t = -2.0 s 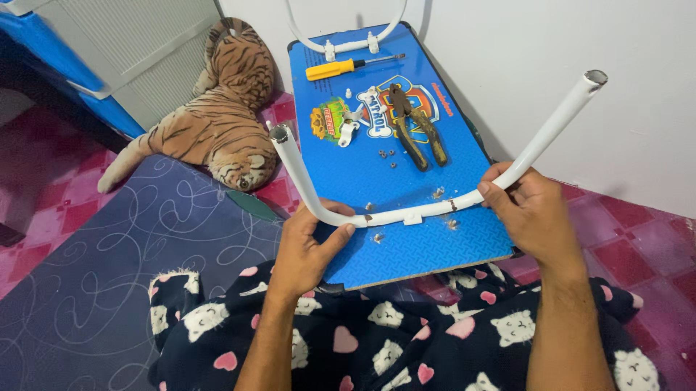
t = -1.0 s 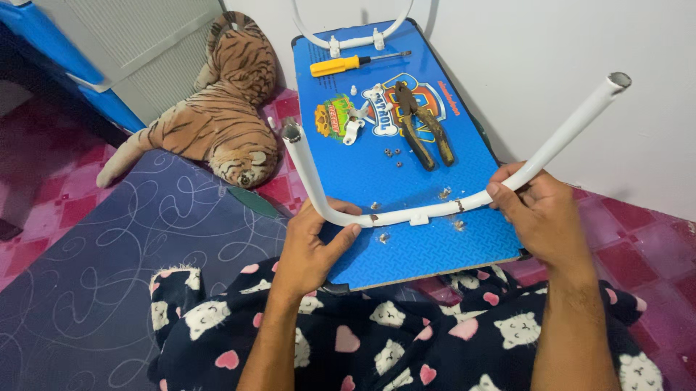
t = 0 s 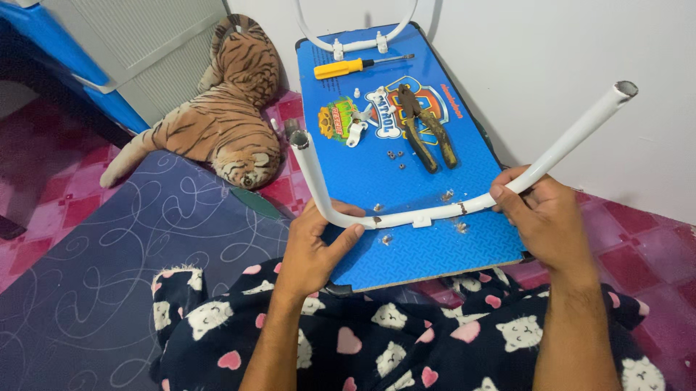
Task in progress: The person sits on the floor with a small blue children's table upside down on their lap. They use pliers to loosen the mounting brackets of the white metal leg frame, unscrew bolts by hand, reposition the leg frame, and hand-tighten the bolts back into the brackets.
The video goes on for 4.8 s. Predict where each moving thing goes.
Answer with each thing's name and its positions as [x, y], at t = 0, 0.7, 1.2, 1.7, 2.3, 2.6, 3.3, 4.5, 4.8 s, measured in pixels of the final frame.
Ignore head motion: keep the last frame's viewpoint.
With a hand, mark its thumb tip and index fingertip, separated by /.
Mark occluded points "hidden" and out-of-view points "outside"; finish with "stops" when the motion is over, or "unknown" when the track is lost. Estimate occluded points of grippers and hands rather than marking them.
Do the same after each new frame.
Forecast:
left hand: [362, 228]/[361, 215] [361, 230]/[360, 215] [360, 229]/[359, 214] [365, 229]/[362, 215] [359, 207]/[339, 180] [358, 221]/[349, 206] [362, 229]/[353, 209] [366, 224]/[337, 183] [357, 222]/[346, 202]

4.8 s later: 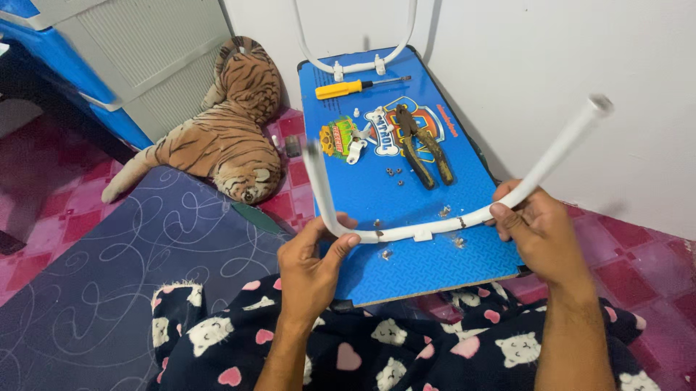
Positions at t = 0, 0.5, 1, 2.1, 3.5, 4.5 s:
left hand: [357, 236]/[347, 216] [363, 248]/[361, 234] [351, 222]/[341, 206] [357, 258]/[351, 251] [358, 216]/[337, 210] [359, 228]/[336, 203]
right hand: [493, 210]/[494, 200] [499, 229]/[489, 227] [491, 213]/[480, 200] [494, 235]/[494, 216] [476, 197]/[476, 208] [477, 210]/[480, 200]

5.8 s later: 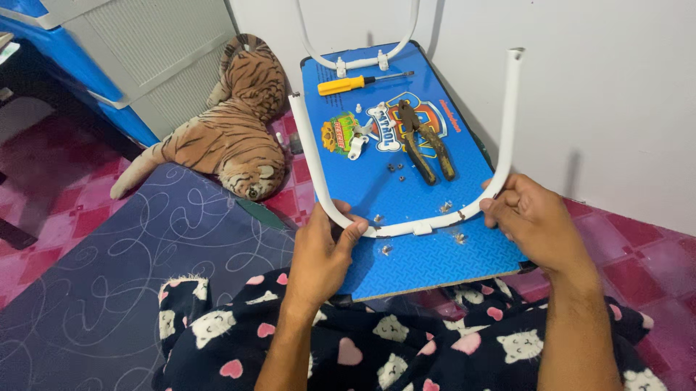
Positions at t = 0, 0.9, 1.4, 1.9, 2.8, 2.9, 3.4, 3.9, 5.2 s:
left hand: [363, 223]/[347, 212] [358, 219]/[350, 212] [363, 228]/[359, 222] [360, 238]/[353, 232] [359, 219]/[344, 204] [359, 213]/[344, 199] [358, 225]/[346, 217] [363, 243]/[353, 236] [355, 207]/[339, 214]
right hand: [482, 204]/[482, 196] [489, 204]/[481, 194] [491, 213]/[485, 200] [490, 223]/[491, 213] [487, 203]/[481, 199] [486, 201]/[479, 200] [486, 214]/[483, 205] [488, 227]/[486, 211] [473, 189]/[476, 205]

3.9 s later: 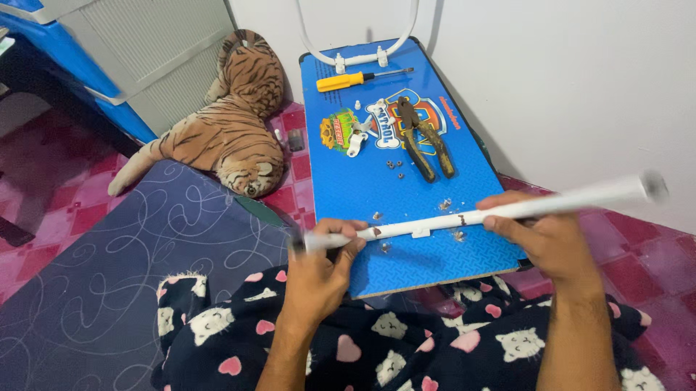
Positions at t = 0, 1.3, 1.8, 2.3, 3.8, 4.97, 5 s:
left hand: [361, 239]/[352, 233] [354, 204]/[337, 210] [354, 200]/[333, 203] [344, 190]/[331, 192] [363, 212]/[339, 180] [368, 228]/[356, 219] [368, 230]/[357, 221]
right hand: [488, 223]/[485, 208] [473, 185]/[475, 201] [468, 183]/[483, 193] [466, 179]/[485, 191] [478, 189]/[478, 182] [488, 221]/[488, 201] [488, 221]/[489, 202]

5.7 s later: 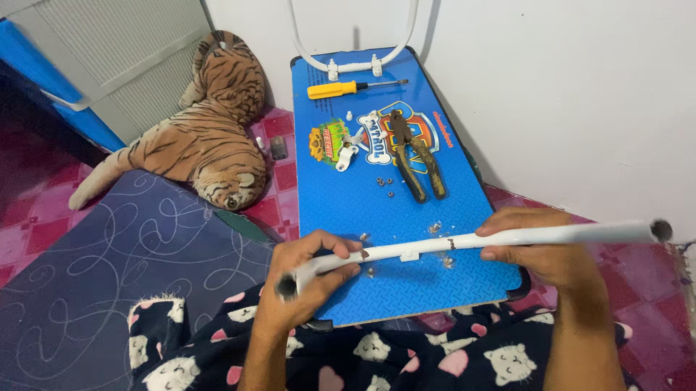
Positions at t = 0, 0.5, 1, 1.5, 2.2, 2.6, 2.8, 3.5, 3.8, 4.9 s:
white U-shaped metal leg frame: [409, 249] [405, 233] [410, 223] [412, 243] [411, 246] stops
small white mounting bracket: [346, 157] [346, 157] [346, 157] [346, 157] [346, 157] [346, 157] [344, 161] [356, 186] [368, 212] [386, 223]
left hand: [355, 268]/[346, 259] [351, 269]/[345, 263] [354, 272]/[357, 260] [353, 258]/[347, 242] stops
right hand: [483, 255]/[482, 234] [480, 255]/[482, 231] [490, 237]/[501, 216] [488, 236]/[490, 220] [570, 193]/[568, 190] [380, 180]/[358, 160] [366, 166]/[344, 148] [372, 182]/[352, 179] [391, 199]/[374, 196] [390, 230]/[373, 216]

